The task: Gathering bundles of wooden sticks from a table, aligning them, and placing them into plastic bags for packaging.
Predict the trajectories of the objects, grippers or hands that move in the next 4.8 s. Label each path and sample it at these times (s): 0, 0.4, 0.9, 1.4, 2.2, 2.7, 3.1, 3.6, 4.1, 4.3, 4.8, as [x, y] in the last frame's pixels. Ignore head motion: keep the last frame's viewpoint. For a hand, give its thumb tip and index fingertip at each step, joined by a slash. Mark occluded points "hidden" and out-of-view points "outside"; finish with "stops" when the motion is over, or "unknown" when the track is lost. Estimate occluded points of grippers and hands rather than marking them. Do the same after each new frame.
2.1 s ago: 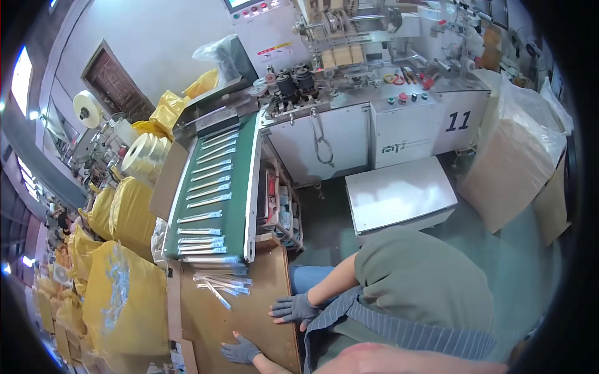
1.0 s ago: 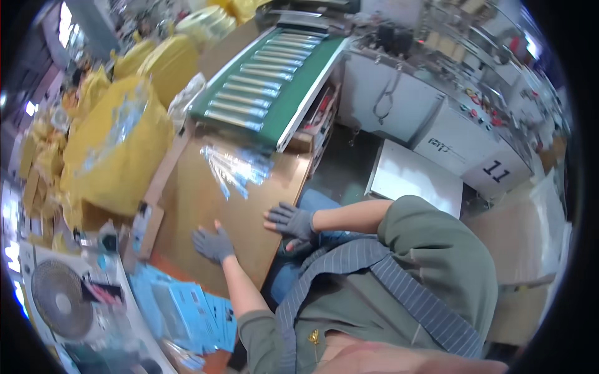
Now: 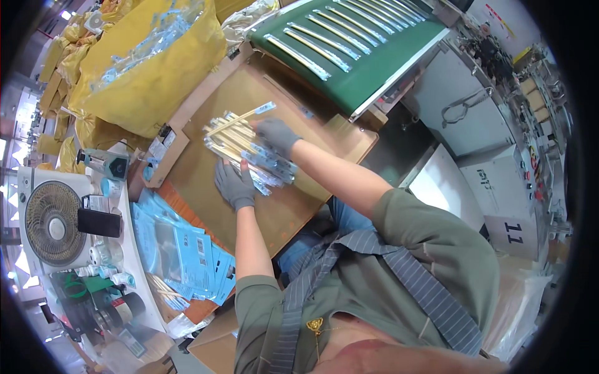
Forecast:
bundle of wrapped wooden chopsticks: [248, 151] [245, 154] [249, 152] [249, 152] [249, 152] [249, 152] [249, 152] [249, 152] [249, 152] [249, 152] [258, 144]
left hand: [245, 162]/[226, 158] [247, 159]/[224, 158] [243, 164]/[224, 161] [237, 157]/[215, 157] [235, 158]/[213, 157] unknown
right hand: [251, 126]/[251, 129] [248, 124]/[241, 110] [278, 144]/[284, 134] [303, 204]/[304, 167] [306, 211]/[307, 171] [307, 214]/[307, 172] [309, 214]/[309, 171] [314, 212]/[310, 178] [391, 19]/[410, 11] [378, 24]/[383, 18] [260, 101]/[276, 76]

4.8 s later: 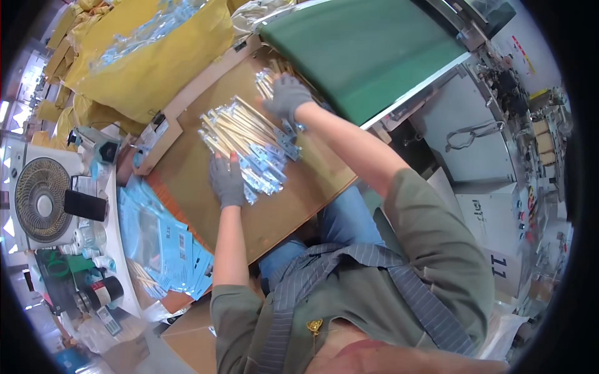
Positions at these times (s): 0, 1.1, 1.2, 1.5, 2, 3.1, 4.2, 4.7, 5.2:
bundle of wrapped wooden chopsticks: [251, 145] [221, 159] [222, 160] [222, 175] [275, 281] [282, 282] [299, 269] [293, 265] [291, 283]
light blue plastic packaging bag: hidden hidden hidden hidden hidden [164, 248] [220, 219] [221, 219] [298, 281]
left hand: [236, 156]/[216, 152] [248, 177]/[226, 145] [246, 174]/[226, 145] [252, 190]/[240, 168] [182, 222]/[198, 207] [158, 249]/[161, 256] [225, 197]/[226, 201] [246, 226]/[233, 233] [305, 288]/[292, 285]
right hand: [258, 101]/[280, 76] [223, 188]/[208, 119] [227, 187]/[208, 117] [216, 204]/[210, 150] [234, 266]/[234, 263] [237, 255]/[235, 250] [252, 243]/[237, 218] [246, 244]/[245, 244] [315, 272]/[314, 257]

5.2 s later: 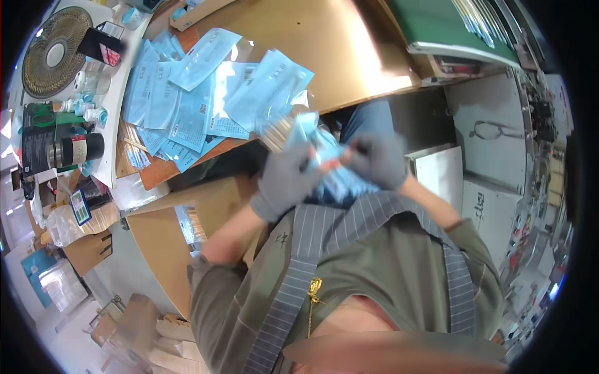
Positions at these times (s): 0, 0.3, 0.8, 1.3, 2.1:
bundle of wrapped wooden chopsticks: [314, 159] [301, 56] [243, 161] [137, 279] [187, 250]
light blue plastic packaging bag: [323, 159] [295, 52] [240, 157] [127, 279] [185, 250]
left hand: [333, 163]/[316, 158] [239, 35]/[235, 39] [219, 105]/[271, 89] [118, 279]/[153, 245] [186, 243]/[171, 238]
right hand: [344, 156]/[347, 141] outside [169, 111]/[176, 112] [64, 245]/[69, 248] [166, 267]/[156, 264]

